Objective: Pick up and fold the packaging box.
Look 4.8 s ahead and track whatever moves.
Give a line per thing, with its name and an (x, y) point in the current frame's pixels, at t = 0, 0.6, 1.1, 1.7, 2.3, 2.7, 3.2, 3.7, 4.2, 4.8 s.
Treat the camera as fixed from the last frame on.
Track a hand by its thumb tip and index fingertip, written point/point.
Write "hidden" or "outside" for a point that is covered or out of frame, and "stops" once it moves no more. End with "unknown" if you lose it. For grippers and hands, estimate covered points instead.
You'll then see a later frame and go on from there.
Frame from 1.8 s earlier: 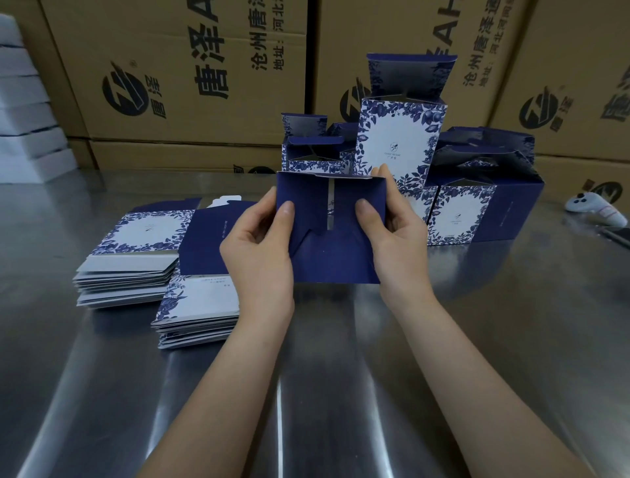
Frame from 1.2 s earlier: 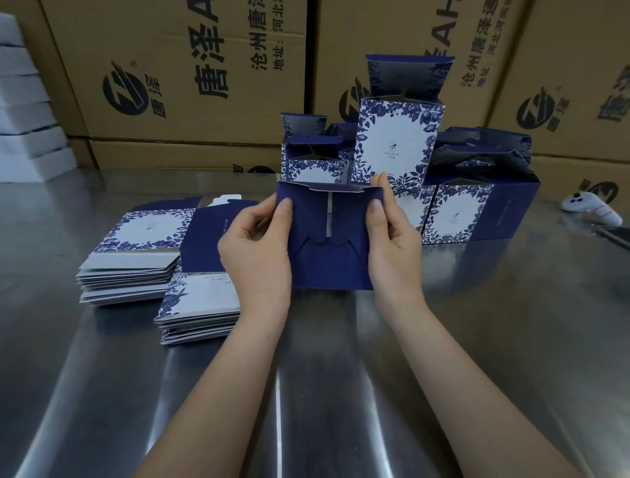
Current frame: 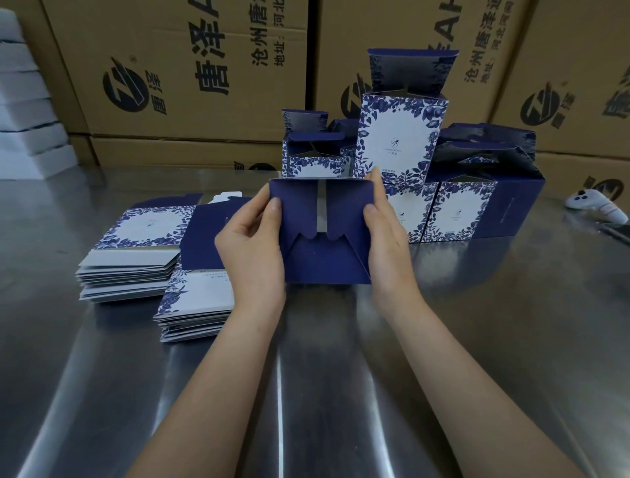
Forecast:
blue and white floral packaging box: (323, 233) (328, 217) (329, 205) (330, 200) (333, 200) (337, 203) (333, 210) (331, 209) (332, 219) (328, 224)
left hand: (273, 202)/(271, 183) (282, 203)/(277, 187) (283, 203)/(273, 182) (282, 203)/(272, 174) (290, 206)/(277, 173) (293, 206)/(283, 170) (287, 218)/(292, 163) (302, 210)/(313, 182) (320, 225)/(290, 165) (317, 227)/(285, 176)
right hand: (365, 205)/(369, 168) (370, 199)/(377, 172) (373, 203)/(376, 178) (371, 204)/(376, 177) (371, 206)/(378, 174) (379, 219)/(386, 152) (375, 222)/(367, 175) (348, 212)/(361, 181) (340, 227)/(375, 168) (338, 228)/(370, 180)

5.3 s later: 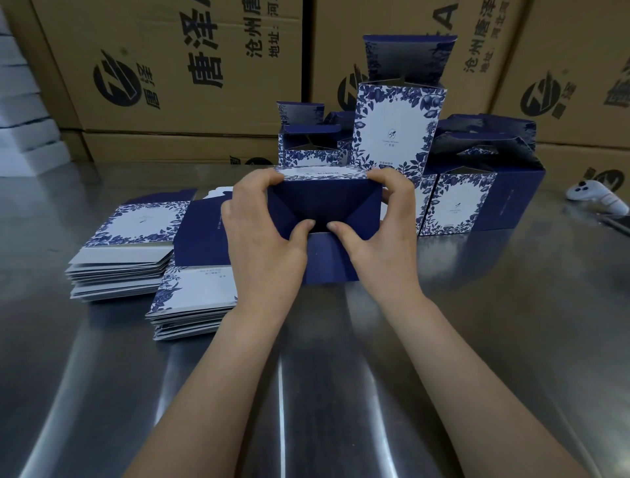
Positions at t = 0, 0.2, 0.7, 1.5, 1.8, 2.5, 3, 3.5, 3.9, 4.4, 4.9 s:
blue and white floral packaging box: (324, 221) (324, 221) (325, 215) (333, 209) (317, 201) (317, 168) (303, 187) (307, 204) (320, 214) stops
left hand: (310, 222)/(277, 174) (308, 220)/(277, 170) (308, 220)/(279, 162) (299, 202)/(282, 157) (306, 206)/(320, 168) (217, 191)/(190, 181) (231, 179)/(245, 170) (276, 185)/(249, 157) (301, 196)/(269, 154) (301, 198)/(289, 173) (289, 209)/(300, 201)
right hand: (334, 221)/(367, 176) (333, 220)/(367, 173) (333, 216)/(370, 162) (321, 217)/(374, 157) (324, 213)/(376, 157) (377, 188)/(360, 184) (365, 197)/(339, 198) (352, 196)/(377, 155) (350, 199)/(367, 158) (348, 202)/(349, 173) (359, 203)/(349, 195)

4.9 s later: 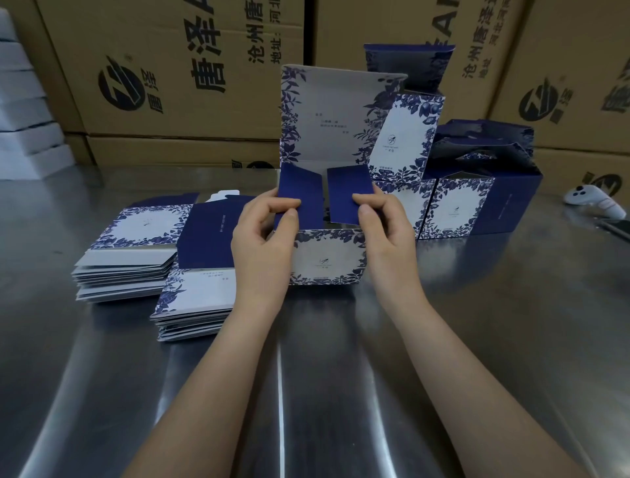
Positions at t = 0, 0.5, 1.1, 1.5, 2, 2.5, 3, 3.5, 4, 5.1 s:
blue and white floral packaging box: (326, 217) (325, 217) (326, 216) (325, 222) (326, 228) (325, 232) (329, 231) (317, 216) (319, 215) (329, 228)
left hand: (291, 213)/(302, 206) (282, 226)/(275, 175) (283, 199)/(282, 194) (282, 204)/(282, 202) (276, 203)/(276, 205) (275, 201)/(278, 213) (288, 207)/(286, 199) (278, 206)/(266, 189) (277, 214)/(262, 186) (290, 215)/(285, 174)
right hand: (359, 208)/(350, 200) (364, 230)/(371, 175) (361, 212)/(372, 195) (368, 208)/(369, 191) (369, 205)/(368, 192) (369, 204)/(365, 207) (377, 197)/(371, 212) (354, 214)/(353, 188) (357, 213)/(362, 190) (376, 213)/(386, 157)

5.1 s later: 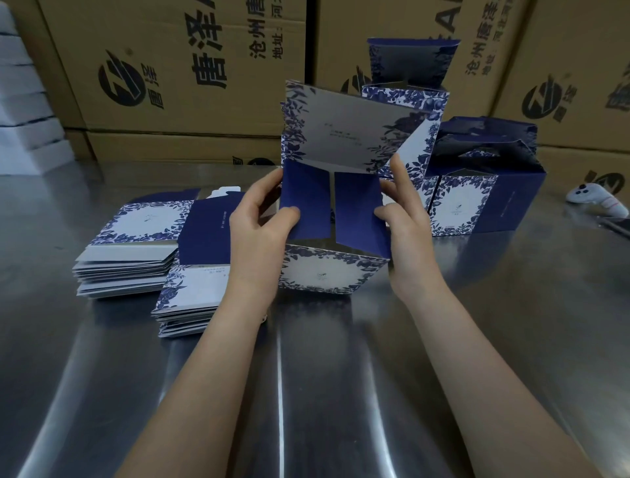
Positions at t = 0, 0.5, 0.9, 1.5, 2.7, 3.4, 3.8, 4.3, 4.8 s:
blue and white floral packaging box: (332, 225) (329, 238) (328, 245) (324, 246) (322, 243) stops
left hand: (292, 211)/(288, 169) (289, 210)/(283, 159) (287, 202)/(285, 164) (281, 207)/(288, 186) (315, 221)/(312, 201) (313, 223)/(317, 214) (318, 225)/(321, 212) (315, 224)/(319, 211) (307, 225)/(308, 213)
right hand: (379, 209)/(389, 152) (378, 213)/(365, 176) (379, 206)/(365, 179) (373, 200)/(365, 177) (338, 222)/(338, 204) (337, 222)/(336, 208) (338, 226)/(338, 210) (345, 223)/(343, 211) (349, 223)/(348, 212)

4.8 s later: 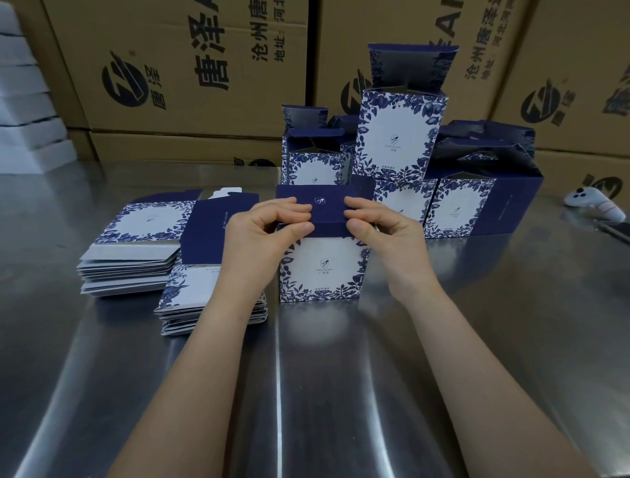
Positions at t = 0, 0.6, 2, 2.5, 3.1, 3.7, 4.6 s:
blue and white floral packaging box: (323, 242) (323, 242) (324, 241) (327, 236) (358, 237) (434, 241) (508, 229)
left hand: (308, 227)/(309, 214) (302, 227)/(305, 221) (322, 223)/(320, 211) (314, 222)/(306, 202) (327, 234)/(334, 207) (344, 253)/(357, 249) (345, 263)/(354, 263)
right hand: (349, 224)/(348, 214) (354, 226)/(355, 216) (337, 226)/(338, 214) (343, 223)/(330, 208) (335, 228)/(345, 216) (405, 228)/(412, 207) (511, 208)/(518, 208)

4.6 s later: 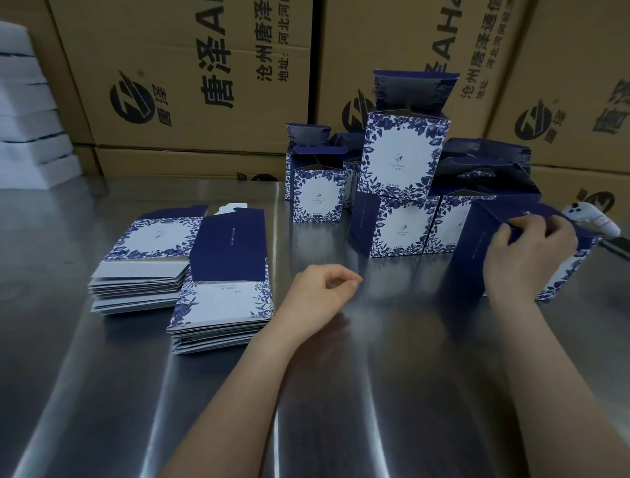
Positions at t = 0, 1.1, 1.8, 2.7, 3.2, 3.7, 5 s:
blue and white floral packaging box: (512, 246) (534, 235) (544, 237) stops
flat blue and white floral box blank: (194, 251) (194, 251) (194, 251) (206, 254) (230, 254) (256, 253) (293, 175)
left hand: (354, 279)/(362, 279) (355, 282)/(364, 284) (291, 248)/(297, 232) (277, 287)/(270, 261) (310, 276)/(284, 229) (340, 279)/(311, 219) (264, 226)/(202, 193)
right hand: (514, 225)/(520, 225) (552, 232)/(564, 217) (432, 223)/(418, 208) (345, 278)/(330, 275) (331, 260)/(319, 259) (321, 279)/(308, 261) (387, 240)/(383, 206)

